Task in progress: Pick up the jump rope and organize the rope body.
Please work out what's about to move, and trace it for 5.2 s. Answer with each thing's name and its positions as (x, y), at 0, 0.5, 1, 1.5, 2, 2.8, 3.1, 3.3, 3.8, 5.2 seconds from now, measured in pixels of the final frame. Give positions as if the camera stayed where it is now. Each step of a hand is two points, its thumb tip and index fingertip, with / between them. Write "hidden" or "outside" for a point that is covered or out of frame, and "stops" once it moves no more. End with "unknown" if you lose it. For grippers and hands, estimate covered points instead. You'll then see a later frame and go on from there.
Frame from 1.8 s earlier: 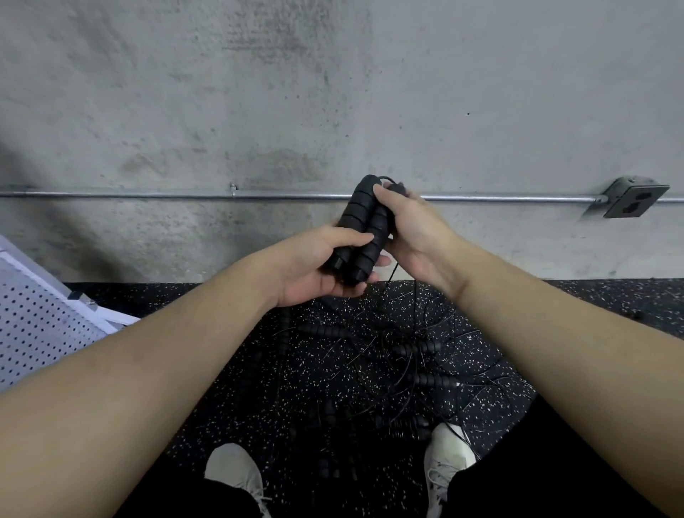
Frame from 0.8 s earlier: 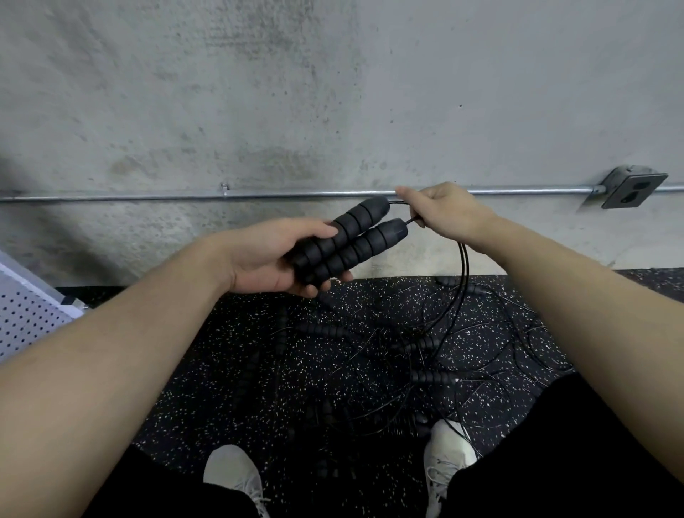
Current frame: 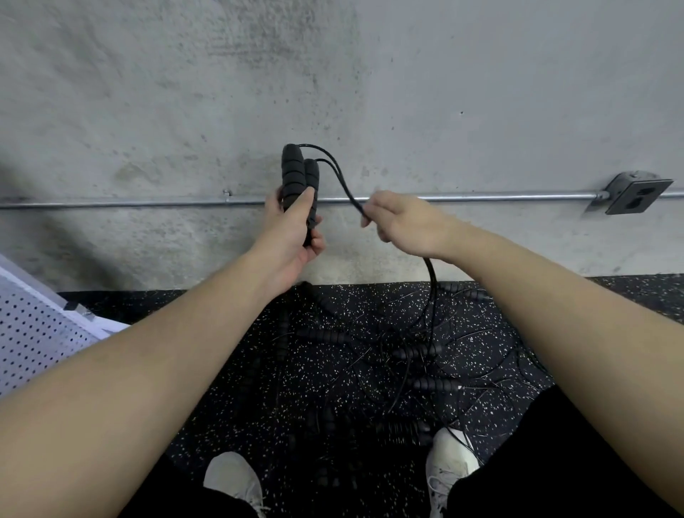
black jump rope with foam handles: (299, 192) (322, 208) (319, 190) (335, 182) (392, 251) (350, 281) (318, 221) (314, 196) (335, 180) (344, 170)
left hand: (313, 192)/(301, 187) (348, 222)/(341, 219) (335, 201)/(333, 216) (332, 206)/(359, 210) (370, 289)/(396, 285) (350, 303)/(349, 296) (325, 256)/(332, 240) (325, 233)/(311, 204) (344, 239)/(346, 206) (314, 174)/(345, 197)
right hand: (370, 203)/(365, 226) (332, 247)/(335, 253) (348, 239)/(358, 259) (376, 245)/(413, 259) (421, 247)/(411, 251) (327, 260)/(332, 266) (317, 227)/(316, 239) (317, 211)/(334, 209) (317, 211)/(331, 236) (357, 218)/(395, 242)

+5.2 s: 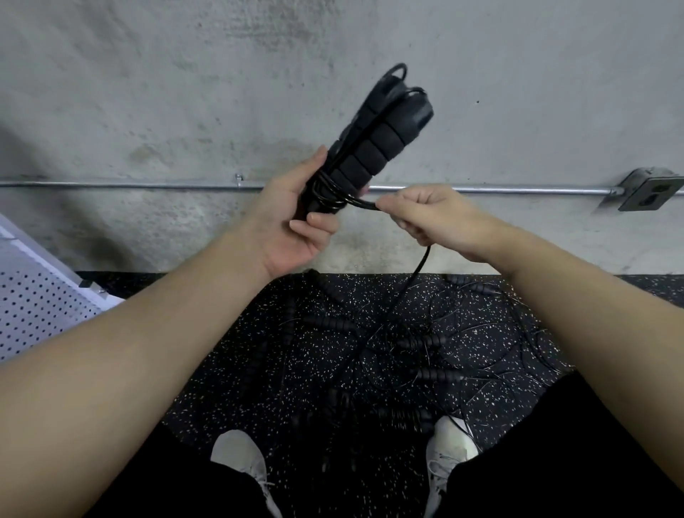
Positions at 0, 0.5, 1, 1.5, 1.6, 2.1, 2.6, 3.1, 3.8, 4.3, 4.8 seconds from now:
black jump rope with foam handles: (361, 153) (402, 268) (394, 306) (349, 244) (350, 242) (339, 200) (332, 177) (356, 193) (373, 281) (359, 244) (363, 206)
left hand: (331, 156)/(361, 180) (382, 235)/(381, 262) (395, 278)/(391, 275) (352, 217)/(355, 226) (346, 212)/(350, 221) (319, 167)/(318, 194) (310, 170)/(315, 183) (334, 185)/(335, 195) (382, 258)/(379, 246) (370, 227)/(367, 226) (356, 191)/(351, 196)
right hand: (372, 201)/(409, 226) (401, 256)/(409, 268) (371, 261)/(388, 268) (362, 213)/(370, 222) (361, 214)/(368, 236) (346, 217)/(353, 248) (360, 217)/(353, 245) (363, 239)/(383, 261) (369, 241)/(380, 248) (369, 217)/(386, 250) (368, 200)/(378, 232)

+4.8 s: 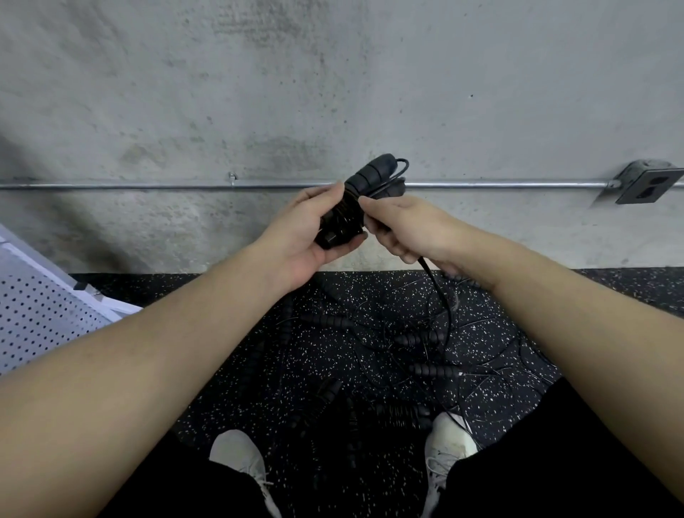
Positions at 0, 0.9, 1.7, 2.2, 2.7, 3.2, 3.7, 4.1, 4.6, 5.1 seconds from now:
black jump rope with foam handles: (355, 204) (352, 187) (323, 162) (371, 238) (363, 269) (347, 238) (349, 220) (348, 205) (330, 185) (339, 195)
left hand: (347, 189)/(342, 193) (349, 172)/(354, 199) (306, 161)/(330, 186) (359, 233)/(363, 238) (370, 281)/(372, 255) (368, 240)/(347, 234) (358, 217)/(363, 212) (346, 186)/(358, 210) (320, 171)/(342, 184) (326, 182)/(353, 202)
right hand: (360, 198)/(370, 230) (354, 203)/(369, 219) (364, 208)/(409, 233) (396, 229)/(395, 236) (360, 231)/(369, 255) (355, 209)/(367, 245) (357, 203)/(376, 238) (366, 206)/(378, 238) (394, 221)/(380, 241) (390, 243)/(405, 269)

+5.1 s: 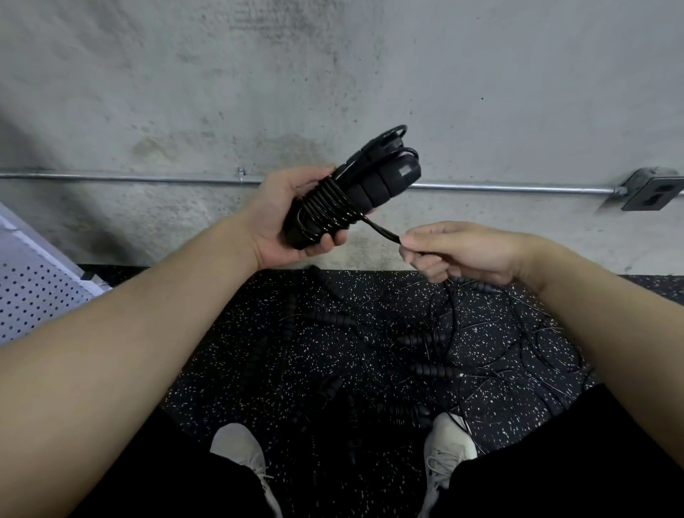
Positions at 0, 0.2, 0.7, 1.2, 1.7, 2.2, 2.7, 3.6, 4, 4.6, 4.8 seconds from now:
black jump rope with foam handles: (351, 192) (357, 212) (372, 270) (368, 255) (361, 238) (365, 215) (364, 201) (370, 247) (385, 267) (368, 241) (362, 245)
left hand: (339, 179)/(364, 199) (350, 196)/(364, 217) (381, 266)/(380, 246) (385, 260)/(370, 248) (374, 226)/(357, 224) (371, 199)/(386, 211) (361, 173)/(385, 198) (382, 228)/(383, 244) (404, 278)/(401, 238) (382, 233)/(366, 233) (375, 224)/(361, 228)
right hand: (399, 241)/(414, 266) (397, 242)/(417, 261) (387, 243)/(418, 249) (381, 234)/(370, 238) (380, 210)/(380, 242) (392, 201)/(384, 225) (397, 203)/(405, 231) (415, 241)/(432, 250) (385, 248)/(393, 247) (387, 218)/(385, 251) (381, 226)/(381, 253)

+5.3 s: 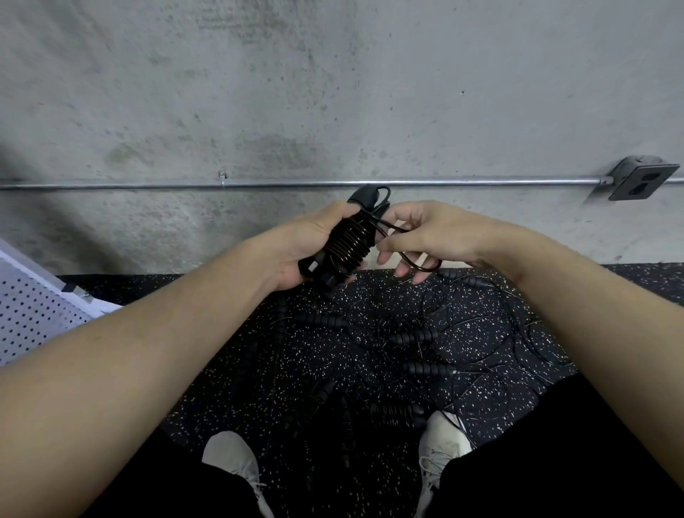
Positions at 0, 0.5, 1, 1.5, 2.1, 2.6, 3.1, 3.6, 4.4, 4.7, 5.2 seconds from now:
black jump rope with foam handles: (346, 239) (349, 235) (327, 200) (320, 200) (327, 204) (332, 207) (337, 206) (309, 209) (327, 205) stops
left hand: (365, 208)/(370, 237) (357, 205)/(374, 230) (338, 167)/(324, 173) (338, 175)/(316, 163) (326, 170)/(326, 178) (338, 185)/(328, 179) (348, 189)/(333, 175) (313, 192)/(289, 176) (338, 188)/(318, 164) (335, 189)/(316, 168) (341, 184)/(318, 166)
right hand: (378, 246)/(374, 242) (379, 201)/(386, 235) (397, 161)/(392, 188) (388, 145)/(378, 160) (373, 137)/(385, 135) (358, 182)/(364, 176) (367, 176)/(366, 177) (368, 157)/(402, 160) (380, 176)/(378, 180) (357, 176)/(367, 171) (350, 190)/(358, 183)

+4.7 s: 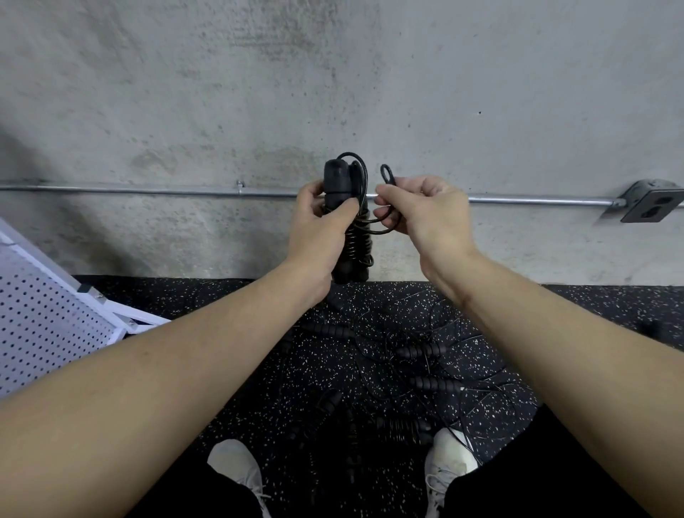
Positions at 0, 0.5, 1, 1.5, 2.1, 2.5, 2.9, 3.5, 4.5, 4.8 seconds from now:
black jump rope with foam handles: (348, 221) (349, 223) (348, 229) (352, 225) (353, 233) (358, 237) (353, 243) (360, 245) (362, 271) (356, 273)
left hand: (356, 203)/(339, 182) (363, 199)/(341, 180) (364, 208)/(350, 187) (360, 202)/(346, 179) (362, 210)/(356, 188) (368, 200)/(363, 189) (366, 213)/(362, 200) (373, 216)/(366, 201) (378, 239)/(386, 251) (387, 226)/(385, 258)
right hand: (379, 192)/(388, 187) (372, 205)/(381, 198) (371, 214)/(369, 207) (379, 212)/(368, 214) (371, 212)/(371, 187) (376, 206)/(384, 184) (384, 204)/(387, 190) (366, 207)/(372, 210) (374, 209)/(379, 215) (383, 219)/(391, 207)

